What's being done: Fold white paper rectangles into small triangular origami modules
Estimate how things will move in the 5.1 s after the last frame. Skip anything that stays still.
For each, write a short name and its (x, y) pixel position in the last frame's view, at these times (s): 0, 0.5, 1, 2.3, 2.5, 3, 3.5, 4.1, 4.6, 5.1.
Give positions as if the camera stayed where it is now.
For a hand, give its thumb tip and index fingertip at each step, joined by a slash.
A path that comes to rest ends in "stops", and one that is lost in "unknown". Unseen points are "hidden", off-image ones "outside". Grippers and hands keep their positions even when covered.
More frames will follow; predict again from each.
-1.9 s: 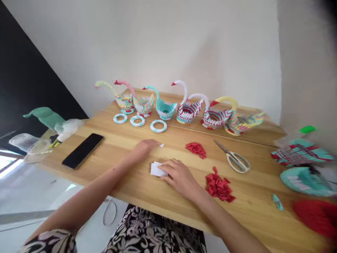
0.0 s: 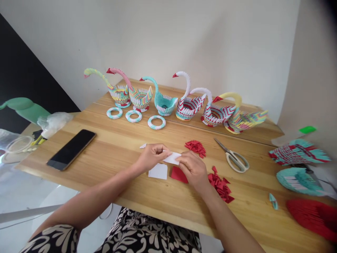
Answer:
white paper rectangle: (173, 158) (174, 156) (175, 156) (173, 157) (174, 156) (173, 154) (169, 146) (166, 143) stops
stack of red paper rectangles: (179, 175) (179, 175) (179, 175) (179, 175) (179, 175) (179, 175) (180, 174) (179, 175) (178, 170) (315, 163)
left hand: (173, 152)/(168, 156) (174, 159)/(175, 157) (175, 158)/(171, 164) (173, 156)/(170, 160) (172, 155)/(169, 158) (172, 155)/(168, 157) (167, 146)/(162, 150) (165, 144)/(161, 148) stops
right hand: (179, 161)/(174, 161) (181, 158)/(181, 160) (182, 158)/(183, 160) (180, 158)/(178, 152) (178, 159)/(175, 156) (176, 159)/(174, 156) (180, 178)/(178, 166) (181, 178)/(176, 169) (183, 175)/(174, 165) (311, 166)/(312, 166)

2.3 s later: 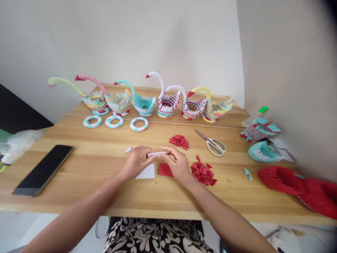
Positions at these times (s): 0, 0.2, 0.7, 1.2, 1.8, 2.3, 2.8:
white paper rectangle: (157, 154) (157, 153) (157, 151) (151, 145) (148, 143) stops
stack of red paper rectangles: (165, 170) (165, 170) (165, 170) (166, 169) (165, 170) (164, 166) (269, 136)
left hand: (156, 154)/(155, 158) (155, 153)/(153, 156) (155, 152)/(152, 156) (149, 145)/(146, 150) (146, 143)/(144, 148) stops
right hand: (163, 154)/(161, 149) (161, 155)/(159, 153) (160, 155)/(158, 153) (167, 173)/(164, 162) (168, 173)/(162, 165) (170, 170)/(160, 162) (267, 138)/(268, 138)

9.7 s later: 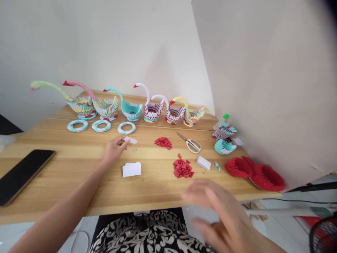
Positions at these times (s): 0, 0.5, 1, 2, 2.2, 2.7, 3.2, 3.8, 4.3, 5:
white paper rectangle: (131, 141) (130, 138) (132, 139) (136, 141) (136, 142) (138, 146) stops
left hand: (130, 140)/(128, 143) (128, 139)/(127, 143) (130, 139)/(128, 145) (135, 143)/(132, 150) (135, 143)/(131, 150) (138, 148)/(134, 154) stops

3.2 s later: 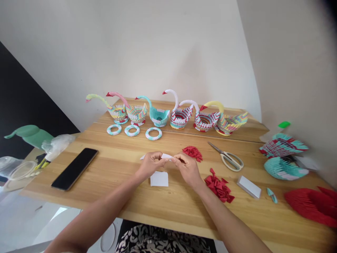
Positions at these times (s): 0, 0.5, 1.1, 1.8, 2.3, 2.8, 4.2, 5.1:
white paper rectangle: (167, 157) (168, 156) (170, 158) (169, 159) (172, 167) (172, 164) (170, 161) (172, 161)

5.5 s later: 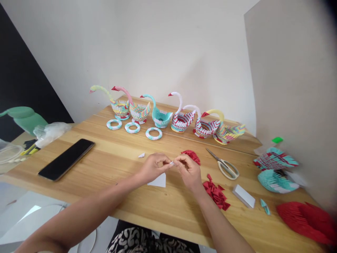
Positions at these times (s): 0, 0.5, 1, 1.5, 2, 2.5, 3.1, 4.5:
white paper rectangle: (172, 163) (174, 163) (173, 163) (174, 161) (171, 156) stops
left hand: (173, 164)/(170, 168) (172, 162)/(169, 166) (173, 163)/(169, 165) (172, 159)/(171, 164) (170, 156)/(169, 156) (169, 156)/(168, 153) (169, 159)/(167, 162) (170, 160)/(170, 163)

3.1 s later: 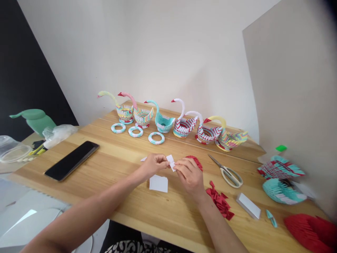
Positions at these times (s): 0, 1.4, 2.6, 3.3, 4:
right hand: (177, 168)/(172, 169) (177, 163)/(178, 161) (176, 163)/(175, 164) (178, 167)/(171, 167) (179, 162)/(173, 157)

